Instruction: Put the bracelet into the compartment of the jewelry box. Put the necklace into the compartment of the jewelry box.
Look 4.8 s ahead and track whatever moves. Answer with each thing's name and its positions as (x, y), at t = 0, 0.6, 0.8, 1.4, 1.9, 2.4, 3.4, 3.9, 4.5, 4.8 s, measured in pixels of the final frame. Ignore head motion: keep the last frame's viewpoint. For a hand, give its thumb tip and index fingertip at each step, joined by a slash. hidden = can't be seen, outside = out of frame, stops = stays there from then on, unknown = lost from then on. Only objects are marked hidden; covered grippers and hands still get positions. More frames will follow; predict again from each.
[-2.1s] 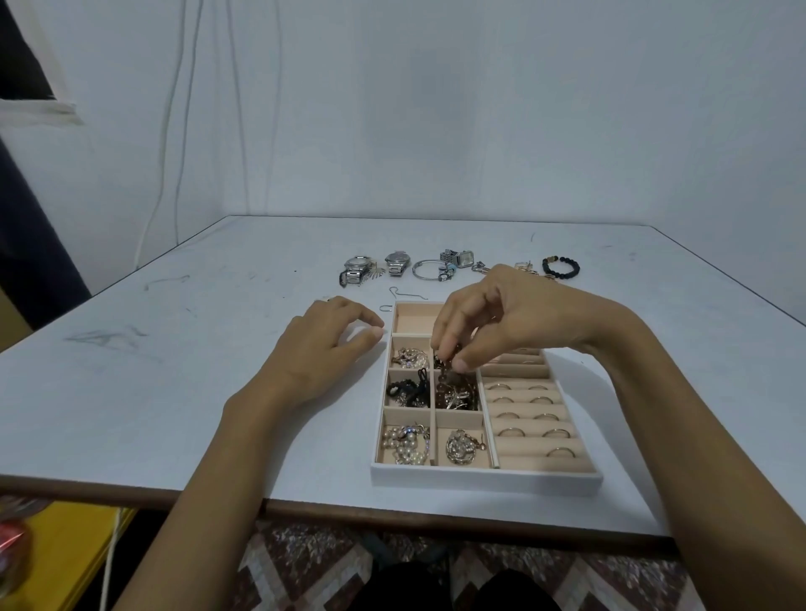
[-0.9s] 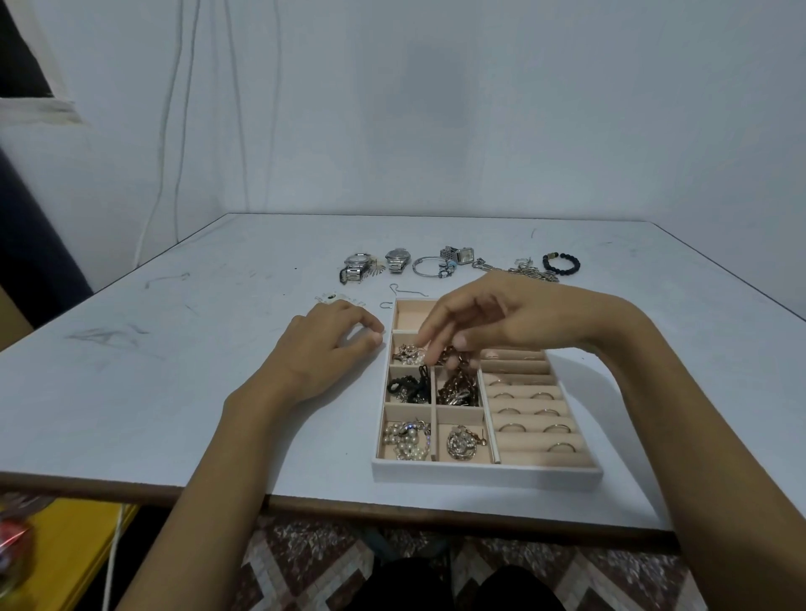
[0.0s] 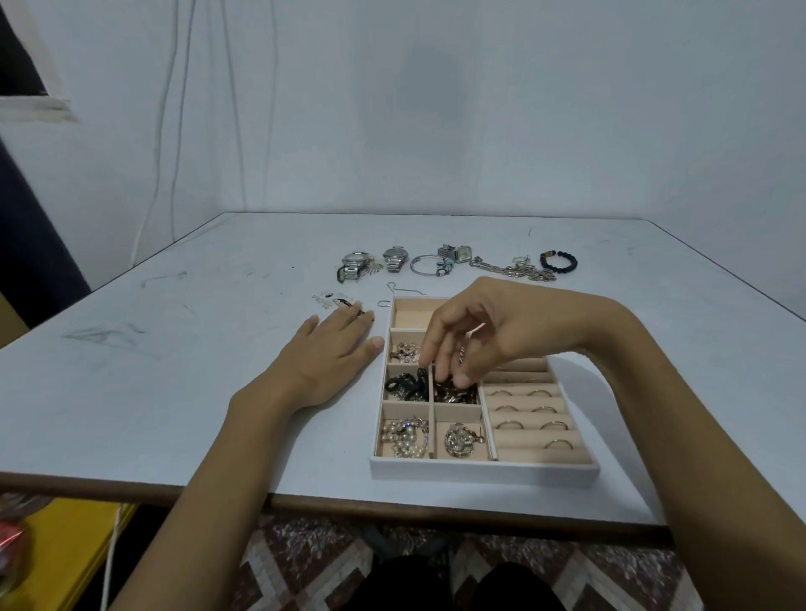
small silver ring-shaped jewelry piece: (521, 262) (521, 262) (521, 262) (521, 262) (521, 262) (525, 258) (561, 240) (602, 234) (597, 236) (594, 237)
chunky metal link necklace: (510, 270) (510, 270) (510, 270) (510, 270) (510, 270) (510, 270) (520, 262) (533, 272) (538, 270) (534, 222)
left hand: (375, 337)/(372, 308) (375, 338)/(374, 308) (375, 338)/(372, 308) (375, 338)/(373, 308) (375, 338)/(373, 307) (379, 335)/(374, 309) (482, 258)/(494, 253) (504, 265)/(496, 260) (503, 259)/(490, 271) (524, 188)/(524, 212)
right hand: (459, 382)/(426, 364) (444, 391)/(430, 382) (442, 395)/(428, 382) (450, 284)/(440, 281) (549, 256)/(527, 241) (547, 261)/(530, 261) (561, 249)/(555, 253) (606, 247)/(598, 242) (602, 246)/(597, 242) (599, 247)/(594, 242)

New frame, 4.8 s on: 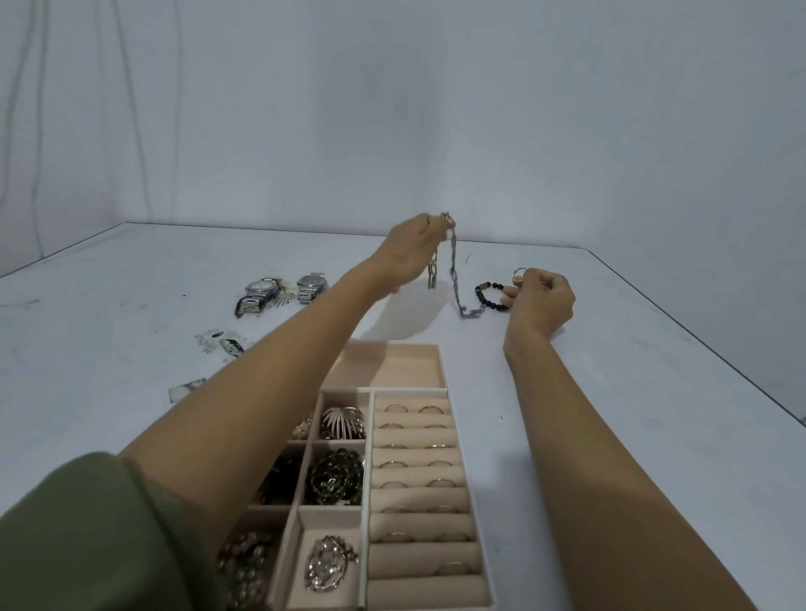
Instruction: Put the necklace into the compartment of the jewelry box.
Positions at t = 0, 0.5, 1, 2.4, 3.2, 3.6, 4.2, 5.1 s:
small silver ring-shaped jewelry piece: (520, 275) (515, 276) (515, 273) (287, 416) stops
chunky metal link necklace: (450, 258) (438, 213) (361, 210) (225, 292) (280, 183) (387, 254) (394, 344) (398, 370)
left hand: (447, 216)/(449, 242) (440, 119)/(448, 130) (412, 53)/(360, 108) (197, 163)/(197, 221) outside/(226, 68) (399, 122)/(382, 174) (442, 238)/(423, 288) (406, 346)/(398, 345)
right hand: (532, 281)/(526, 277) (525, 283)/(520, 277) (524, 281)/(521, 276) (305, 407)/(279, 403) (447, 311)/(441, 310) (443, 320)/(433, 318) (448, 339)/(451, 311) (447, 342)/(451, 317)

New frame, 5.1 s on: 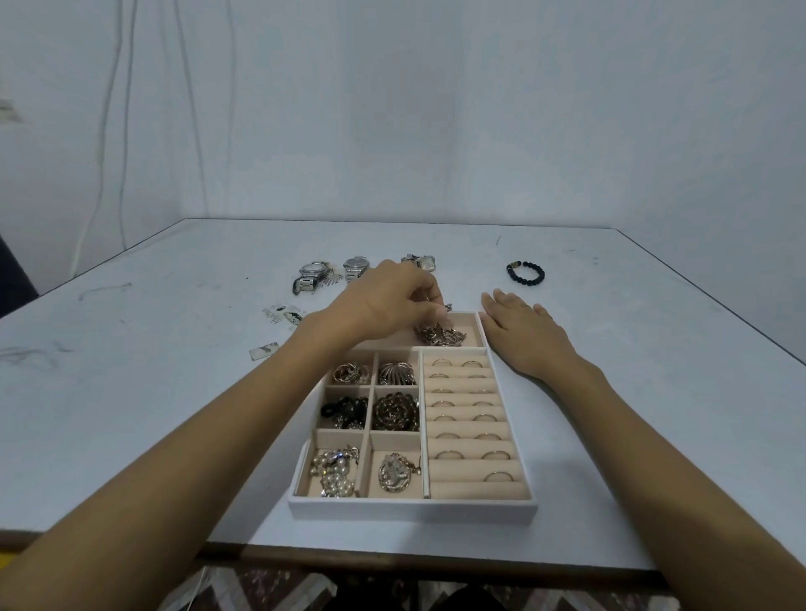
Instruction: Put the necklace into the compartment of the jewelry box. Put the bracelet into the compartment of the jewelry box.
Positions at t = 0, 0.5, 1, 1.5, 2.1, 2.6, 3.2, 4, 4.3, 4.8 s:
chunky metal link necklace: (441, 335) (458, 339) (455, 337) (445, 336) stops
silver bangle with blue charms: (385, 271) (385, 271) (385, 271) (385, 271) (385, 271) (377, 274) (376, 275) (453, 309) (454, 308) (458, 335)
square-faced silver watch: (421, 262) (421, 262) (421, 262) (421, 262) (421, 262) (414, 260) (427, 257) (468, 256) (462, 258) (459, 258)
left hand: (448, 312)/(441, 313) (450, 340)/(459, 331) (463, 338)/(458, 324) (425, 291)/(423, 281) (358, 281)/(363, 269) (380, 282)/(389, 280) (355, 268)/(370, 272) (442, 296)/(441, 299) (444, 295)/(442, 294) (437, 342)/(442, 343)
right hand: (483, 313)/(485, 292) (483, 313)/(485, 292) (483, 312)/(483, 291) (482, 312)/(484, 292) (486, 294)/(482, 294) (426, 265)/(420, 237) (431, 265)/(436, 270) (466, 256)/(466, 267) (462, 257)/(461, 265) (457, 259)/(457, 266)

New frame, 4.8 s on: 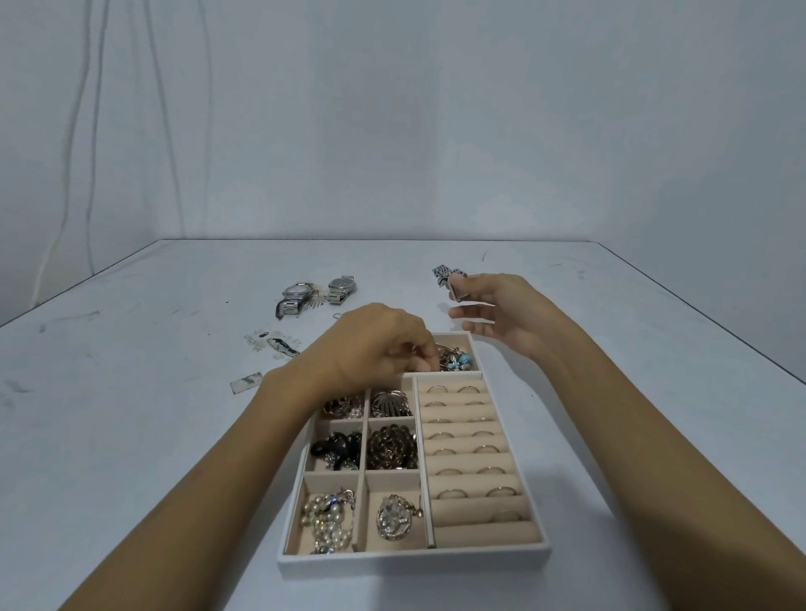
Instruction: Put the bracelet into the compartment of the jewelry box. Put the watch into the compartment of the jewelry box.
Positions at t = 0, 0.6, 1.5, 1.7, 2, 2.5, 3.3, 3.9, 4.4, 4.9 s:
square-faced silver watch: (450, 278) (435, 279) (347, 357) (351, 357) (358, 358) (340, 357) stops
silver watch with white dial: (296, 297) (296, 297) (296, 297) (296, 297) (296, 297) (296, 297) (296, 297) (296, 297) (297, 293) (291, 279)
left hand: (430, 367)/(435, 367) (325, 300)/(339, 294) (290, 330)/(293, 316) (290, 329)/(293, 316) (291, 329)/(293, 316) (291, 329)/(293, 316) (290, 330)/(293, 316) (272, 288)/(268, 300) (303, 289)/(283, 291) (295, 283)/(288, 272)
right hand: (448, 279)/(447, 286) (436, 284)/(437, 289) (351, 340)/(344, 341) (355, 343)/(351, 344) (363, 346)/(358, 345) (349, 350)/(345, 345) (357, 324)/(358, 325) (377, 312)/(376, 315) (380, 302)/(381, 310) (329, 280)/(354, 282)

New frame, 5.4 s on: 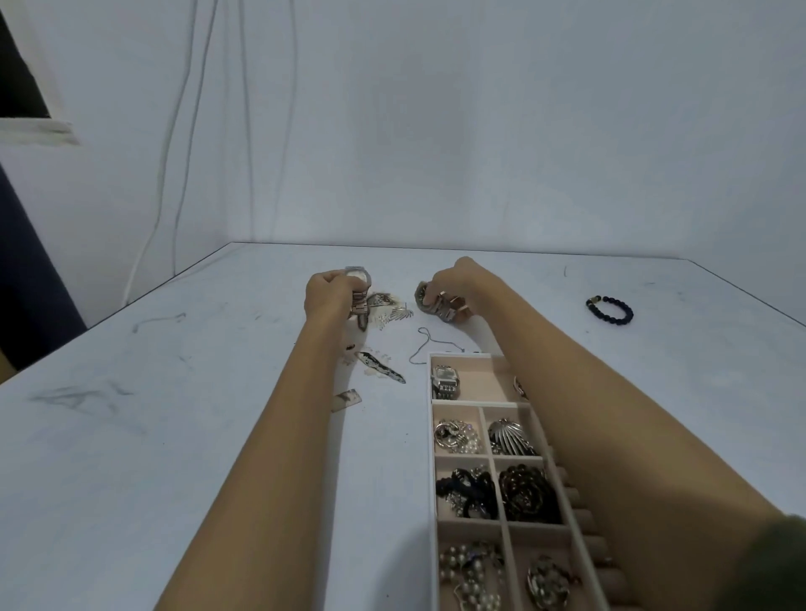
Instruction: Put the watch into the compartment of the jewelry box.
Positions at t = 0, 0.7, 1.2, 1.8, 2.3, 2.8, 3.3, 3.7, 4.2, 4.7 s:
silver watch with white dial: (356, 285) (451, 298) (486, 355) (479, 366) (478, 372) stops
silver watch with dark dial: (432, 300) (515, 284) (518, 315) (517, 344) (517, 347) (518, 350) (514, 354) (512, 364) (512, 370) (516, 375)
left hand: (363, 284)/(349, 273) (457, 302)/(458, 274) (492, 367)/(489, 331) (493, 373)/(484, 346) (492, 372)/(484, 353) (490, 388)/(484, 351) (484, 383)/(480, 349) (437, 332)/(431, 331) (407, 350)/(404, 333) (409, 351)/(403, 333)
right hand: (429, 306)/(438, 295) (509, 284)/(508, 276) (514, 316)/(510, 291) (519, 347)/(511, 322) (519, 350)/(510, 326) (520, 352)/(512, 328) (520, 357)/(512, 332) (515, 363)/(504, 342) (515, 366)/(503, 351) (515, 355)/(516, 359)

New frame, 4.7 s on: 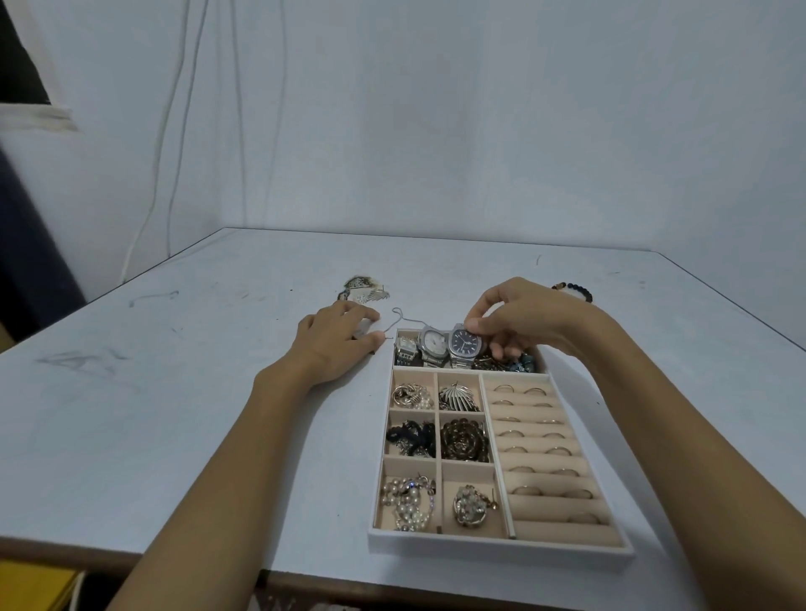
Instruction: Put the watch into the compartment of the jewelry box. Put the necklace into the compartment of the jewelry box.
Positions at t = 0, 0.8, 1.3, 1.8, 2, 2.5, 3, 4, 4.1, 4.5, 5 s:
thin silver chain necklace: (404, 319) (404, 319) (404, 319) (404, 319) (407, 320) (421, 315) (417, 290) (414, 324) (414, 324) (412, 325) (372, 287)
left hand: (380, 327)/(378, 312) (380, 327)/(379, 312) (380, 329)/(378, 314) (395, 330)/(392, 332) (391, 324)/(388, 332) (361, 301)/(375, 297) (358, 255)/(363, 263) (388, 324)/(387, 324) (384, 316)/(384, 326) (385, 328)/(379, 332) (366, 263)/(372, 271)
right hand: (471, 329)/(472, 333) (437, 356)/(452, 332) (439, 350)/(448, 334) (441, 326)/(438, 324) (456, 321)/(440, 327) (466, 308)/(459, 304) (465, 282)/(463, 280) (475, 323)/(473, 320) stops

